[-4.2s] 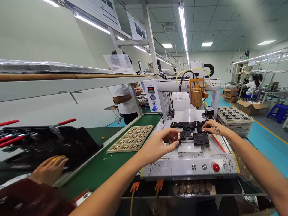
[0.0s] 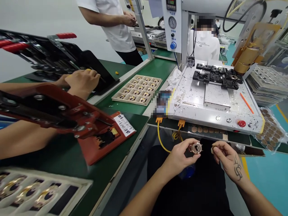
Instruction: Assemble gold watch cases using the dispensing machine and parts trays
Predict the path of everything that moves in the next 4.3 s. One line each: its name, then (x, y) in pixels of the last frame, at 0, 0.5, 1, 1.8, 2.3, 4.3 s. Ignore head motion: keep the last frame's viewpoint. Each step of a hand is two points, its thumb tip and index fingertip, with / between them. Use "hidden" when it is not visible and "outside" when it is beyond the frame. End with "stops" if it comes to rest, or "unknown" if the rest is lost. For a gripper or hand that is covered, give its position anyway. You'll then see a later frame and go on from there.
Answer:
gold watch case: (196, 148) (194, 152) (197, 155) (198, 158) (198, 158) (107, 136)
round brown disc: (213, 150) (206, 151) (211, 156) (199, 159) (198, 159) hidden
red toggle press with lever: (81, 120) (81, 120) (81, 120) (81, 120) (81, 120) (78, 109)
left hand: (198, 155)/(199, 144) (200, 162)/(195, 145) (194, 155)/(197, 145) (196, 158)/(199, 147) (198, 160)/(201, 149) outside
right hand: (214, 147)/(212, 147) (207, 148)/(208, 151) (212, 152)/(214, 158) (201, 154)/(205, 162) (201, 155)/(205, 162) (99, 143)/(103, 138)

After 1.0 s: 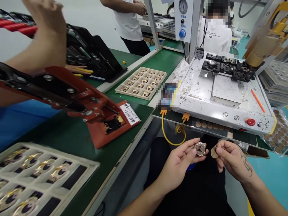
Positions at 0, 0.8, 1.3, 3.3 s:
gold watch case: (200, 149) (201, 152) (201, 153) (113, 123)
round brown disc: (215, 152) (202, 153) (201, 153) hidden
red toggle press with lever: (86, 105) (86, 105) (86, 105) (77, 95)
left hand: (198, 150)/(201, 140) (199, 153)/(203, 142) (201, 155)/(204, 144) outside
right hand: (216, 148)/(218, 154) (205, 149)/(208, 157) (204, 150)/(208, 157) (105, 129)/(108, 124)

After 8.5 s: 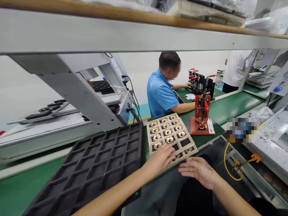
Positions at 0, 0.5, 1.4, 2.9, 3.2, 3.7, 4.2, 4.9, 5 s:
gold watch case: hidden hidden hidden (222, 158) outside hidden hidden outside outside
full beige tray of watch cases: (180, 158) (186, 160) hidden hidden hidden hidden hidden hidden hidden
partly filled beige tray of watch cases: (169, 137) (170, 141) (166, 137) (161, 130) stops
left hand: (173, 155)/(173, 156) (178, 162)/(179, 165) (171, 156)/(170, 159) (210, 154)/(219, 156) (268, 168)/(275, 172) outside outside outside outside
right hand: (186, 160)/(185, 162) (187, 160)/(184, 164) (198, 175)/(195, 167) (229, 174)/(226, 157) (262, 173)/(260, 159) outside outside outside outside

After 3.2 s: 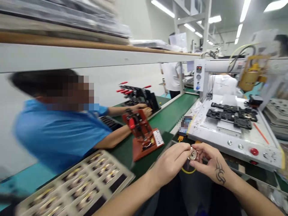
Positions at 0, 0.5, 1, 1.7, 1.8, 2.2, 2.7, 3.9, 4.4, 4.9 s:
gold watch case: (248, 116) (249, 112) (249, 112) (233, 104) (227, 107) (222, 120) (225, 165) (232, 161) (222, 159) (216, 161)
gold watch case: (193, 154) (282, 124) outside (249, 112) (248, 112) (234, 110) stops
round brown disc: hidden hidden hidden hidden hidden hidden hidden hidden (233, 168) (233, 175)
left hand: (189, 156)/(194, 156) (244, 114)/(244, 110) (250, 115)/(245, 113) (228, 112)/(228, 110) (223, 115)/(223, 113) (213, 128)/(215, 123) (223, 175)/(226, 168) (230, 170)/(233, 164) (226, 173)/(220, 162) (222, 178)/(219, 163)
right hand: (189, 163)/(188, 150) (263, 135)/(264, 129) (280, 126)/(280, 123) (242, 115)/(242, 115) (242, 115)/(242, 115) (258, 119)/(257, 120) (252, 162)/(251, 162) (251, 176)/(247, 176) (233, 166)/(235, 171) (233, 170)/(235, 178)

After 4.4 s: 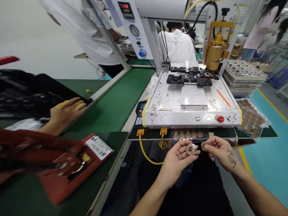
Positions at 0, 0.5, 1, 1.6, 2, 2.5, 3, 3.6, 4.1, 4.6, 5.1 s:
gold watch case: (191, 149) (188, 157) (189, 160) (189, 162) (188, 163) (188, 163) (188, 164) (188, 163) (189, 164) stops
round brown disc: (204, 146) (205, 153) (205, 155) (206, 156) (206, 158) (206, 158) (204, 159) (202, 159) (191, 164) stops
left hand: (198, 157)/(191, 145) (194, 169)/(189, 148) (194, 170)/(190, 149) (195, 173)/(191, 152) (194, 173)/(190, 152) (194, 174)/(190, 152) (184, 164)/(190, 152) (183, 163)/(190, 152) (184, 164)/(190, 152) (185, 165)/(191, 152) (190, 167)/(193, 153)
right hand: (204, 145)/(206, 146) (204, 149)/(207, 153) (205, 151)/(208, 155) (206, 152)/(209, 156) (205, 153)/(210, 157) (204, 154)/(209, 158) (203, 154)/(208, 159) (202, 153)/(206, 160) (193, 159)/(198, 166) (191, 159)/(196, 167) (192, 160)/(197, 167)

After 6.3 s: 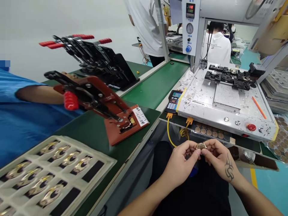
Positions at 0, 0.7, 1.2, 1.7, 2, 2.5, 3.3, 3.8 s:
gold watch case: (126, 127) (126, 127) (122, 127) (110, 132) outside hidden outside outside
gold watch case: (201, 147) (163, 125) (130, 120) (127, 122) (123, 125) (124, 129) stops
red toggle press with lever: (106, 105) (99, 118) (99, 104) (99, 104) (99, 104) (99, 106) (99, 109) (99, 109)
left hand: (200, 150)/(201, 152) (70, 72)/(46, 102) (113, 132)/(109, 135) (104, 137)/(103, 133) outside unknown
right hand: (201, 150)/(202, 144) (159, 131)/(157, 121) (127, 125)/(130, 121) (121, 126)/(124, 123) (117, 131)/(118, 126) unknown

